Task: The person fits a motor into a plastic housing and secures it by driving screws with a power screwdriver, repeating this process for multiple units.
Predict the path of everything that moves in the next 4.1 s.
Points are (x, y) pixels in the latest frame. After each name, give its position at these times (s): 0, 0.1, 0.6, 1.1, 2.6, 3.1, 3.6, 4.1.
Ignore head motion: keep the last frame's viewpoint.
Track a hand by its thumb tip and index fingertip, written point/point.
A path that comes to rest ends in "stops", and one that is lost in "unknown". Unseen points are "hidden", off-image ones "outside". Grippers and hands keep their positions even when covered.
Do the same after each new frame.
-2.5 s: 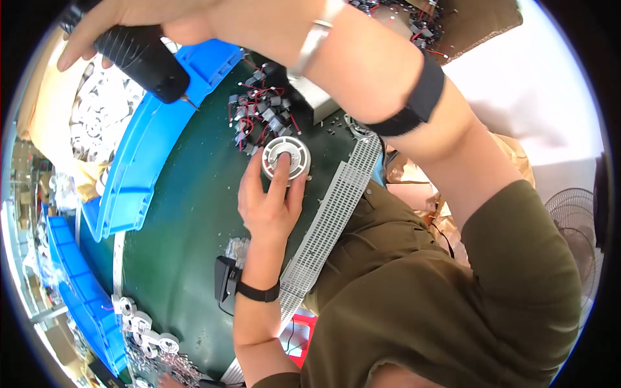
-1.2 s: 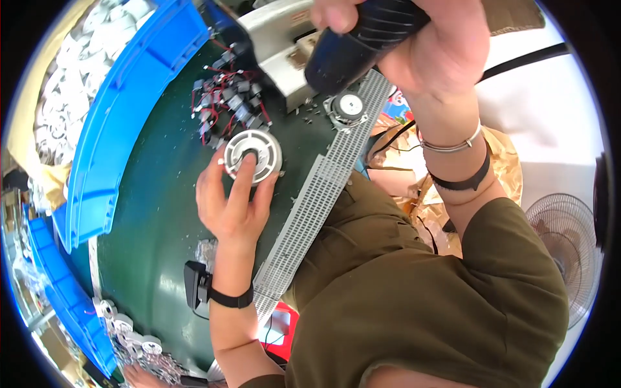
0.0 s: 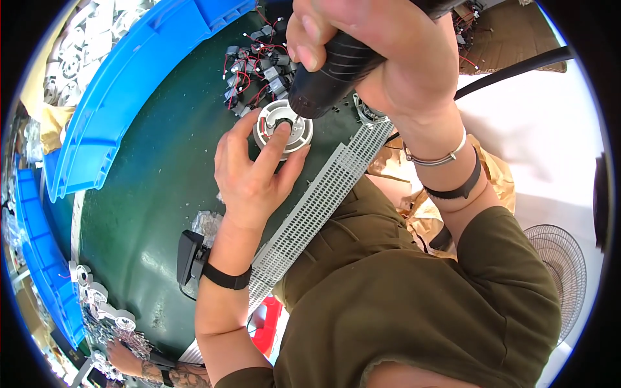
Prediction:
black power screwdriver: (351, 53) (342, 48) outside outside hidden hidden hidden hidden
round white plastic housing: (284, 127) (281, 123) (290, 122) (284, 119) hidden (100, 275) stops
round white plastic housing: hidden hidden hidden hidden hidden (237, 127) (281, 126) (273, 125)
small grey motor with wires: hidden hidden hidden hidden hidden (239, 61) (288, 100) (285, 107)
left hand: (295, 147)/(283, 125) (294, 145)/(281, 122) (308, 144)/(295, 120) (309, 140)/(291, 118) unknown
right hand: outside outside (292, 45)/outside (294, 57)/outside (227, 99)/(223, 91) (253, 54)/(241, 46) (305, 109)/(296, 78) (292, 118)/(290, 93)

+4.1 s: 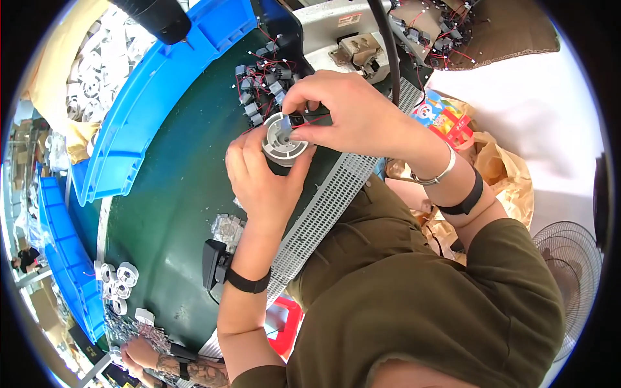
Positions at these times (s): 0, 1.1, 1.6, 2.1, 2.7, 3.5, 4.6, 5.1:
black power screwdriver: (157, 16) hidden outside (388, 24) (390, 22) (327, 56) (307, 58) (313, 24)
round white plastic housing: (284, 138) (310, 126) (305, 130) (286, 138) (290, 135) (288, 137) (292, 136) (294, 138)
small grey motor with wires: (292, 122) (303, 129) (302, 130) (278, 141) (277, 139) (286, 134) (291, 134) (293, 135)
left hand: (305, 148)/(265, 125) (323, 159)/(313, 135) (314, 158)/(300, 127) (288, 160)/(283, 138) (280, 158)/(278, 135) (297, 157)/(286, 134) (302, 154)/(291, 133) (305, 152)/(290, 134)

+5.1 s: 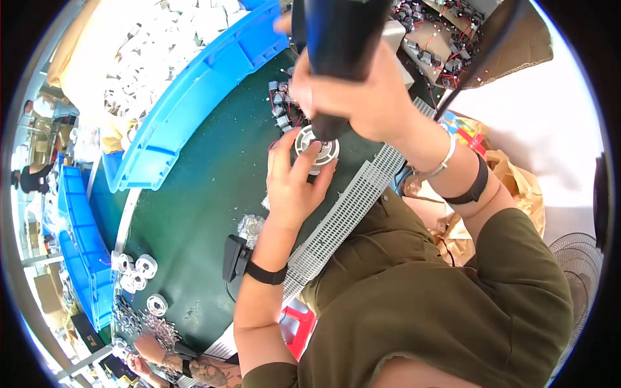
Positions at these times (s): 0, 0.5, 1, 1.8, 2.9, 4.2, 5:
black power screwdriver: (338, 48) (237, 18) (237, 18) (237, 18) (237, 18) outside (414, 55)
round white plastic housing: (317, 146) (155, 238) hidden hidden (158, 256) stops
round white plastic housing: hidden hidden hidden (139, 99) (312, 144) (321, 139) (318, 145)
small grey motor with wires: hidden hidden hidden (302, 135) (312, 140) (321, 140) (319, 146)
left hand: (326, 161)/(314, 144) (159, 230)/(142, 223) (116, 107)/(107, 104) (157, 102)/(128, 97) (329, 165)/(297, 118) (331, 163)/(324, 140) (328, 168)/(320, 146)
right hand: (295, 78)/(282, 35) (255, 76)/(254, 65) (292, 128)/(285, 119) (310, 150)/(297, 132) (320, 139)/(309, 130) outside (410, 29)/(402, 7)

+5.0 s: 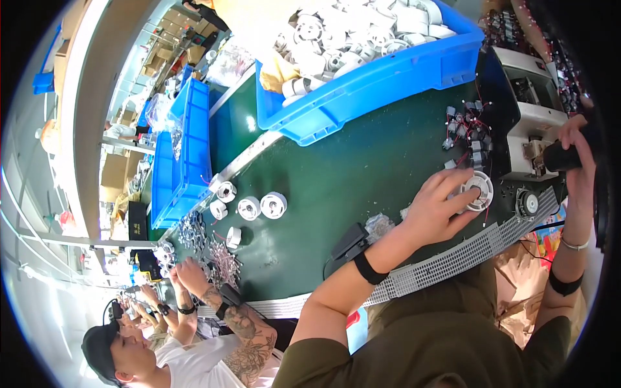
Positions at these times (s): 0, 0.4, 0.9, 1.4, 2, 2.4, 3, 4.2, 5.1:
black power screwdriver: (568, 155) (572, 145) (560, 127) (556, 136) (496, 122) (501, 132) (502, 136) outside outside
round white plastic housing: (474, 191) (465, 190) (460, 189) (460, 189) (468, 187) (470, 189) (471, 191) hidden hidden
round white plastic housing: hidden hidden hidden hidden hidden hidden hidden (302, 82) (384, 93)
small grey motor with wires: (474, 192) (464, 190) (460, 188) (460, 188) (470, 188) (472, 188) (473, 189) hidden hidden
left hand: (469, 214)/(476, 194) (458, 209)/(466, 188) (452, 207)/(463, 187) (452, 208)/(462, 188) (465, 206)/(471, 188) (469, 209)/(474, 190) (470, 211)/(473, 190) (307, 80)/(293, 64) (375, 110)/(357, 76)
right hand: (575, 134)/(574, 107) (575, 137)/(575, 119) (567, 124)/(579, 110) (564, 135)/(573, 112) (499, 129)/(519, 125) (508, 128)/(504, 73) (494, 135)/(505, 125) (451, 143)/(450, 140) (462, 111)/(466, 88)

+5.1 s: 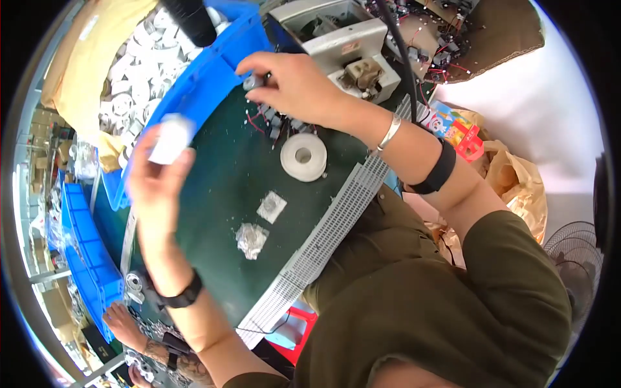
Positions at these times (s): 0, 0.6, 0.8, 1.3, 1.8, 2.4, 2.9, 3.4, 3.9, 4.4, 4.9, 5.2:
black power screwdriver: (190, 18) (190, 18) (190, 18) (190, 18) (190, 18) (190, 18) (190, 18) (190, 18) (190, 18) (126, 43) (370, 44) (371, 56)
round white plastic housing: (171, 139) (297, 161) (297, 163) (297, 163) (297, 163) (297, 163) (297, 163) (295, 164) (289, 163) (303, 162) (295, 161) (301, 158)
small grey motor with wires: (253, 82) (267, 95) (254, 115) (227, 144) (235, 137) (239, 153) (256, 166) (291, 159) (292, 162) (304, 160) (288, 165) (289, 167)
left hand: (171, 159)/(148, 138) (304, 179)/(291, 155) (268, 128)/(240, 112) (220, 145)/(216, 139) (235, 140)/(227, 134) (237, 148)/(237, 145) (223, 167)/(241, 154) (312, 180)/(273, 144) (320, 176)/(269, 150) (317, 178)/(304, 156) (303, 181)/(290, 162) (303, 183)/(291, 162)
right hand: (241, 104)/(234, 81) (275, 104)/(267, 88) (268, 119)/(259, 103) (275, 110)/(269, 105) (273, 125)/(270, 121) (268, 119)/(271, 118) (277, 167)/(253, 141) (299, 161)/(285, 149) (296, 170)/(289, 154) (81, 85)/(93, 51) outside (358, 8)/outside

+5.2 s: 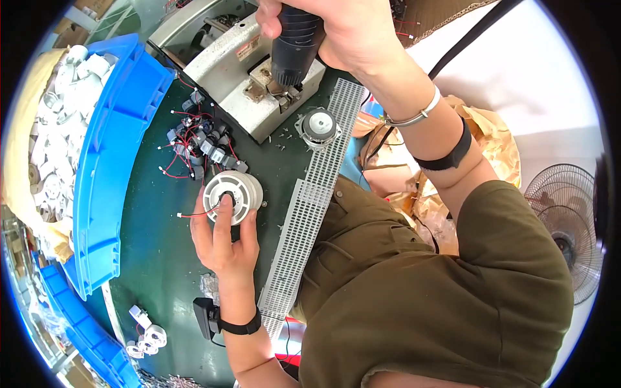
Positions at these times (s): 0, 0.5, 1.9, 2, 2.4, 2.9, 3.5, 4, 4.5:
black power screwdriver: (297, 41) (321, 59) (264, 82) (275, 32) (247, 33) (209, 74) (74, 105) stops
round white plastic housing: (229, 198) (226, 201) (206, 221) (208, 226) (127, 322) (126, 366) stops
small grey motor with wires: (227, 198) (229, 194) (236, 189) (239, 187) hidden hidden hidden hidden hidden
small grey motor with wires: hidden hidden hidden hidden hidden hidden (168, 185) (185, 196) (185, 179)
left hand: (248, 209)/(226, 195) (248, 205)/(227, 193) (261, 204)/(235, 192) (266, 200)/(240, 189) (153, 278)/(135, 282) (160, 218)/(144, 217) (170, 197)/(167, 192) (78, 205)/(65, 202) (195, 212)/(201, 206)
right hand: outside outside (139, 201)/(128, 185) (152, 203)/(127, 187) (37, 138)/(52, 97) (69, 162)/(79, 121) (185, 193)/(177, 178) (199, 206)/(178, 195) (202, 186)/(180, 164)

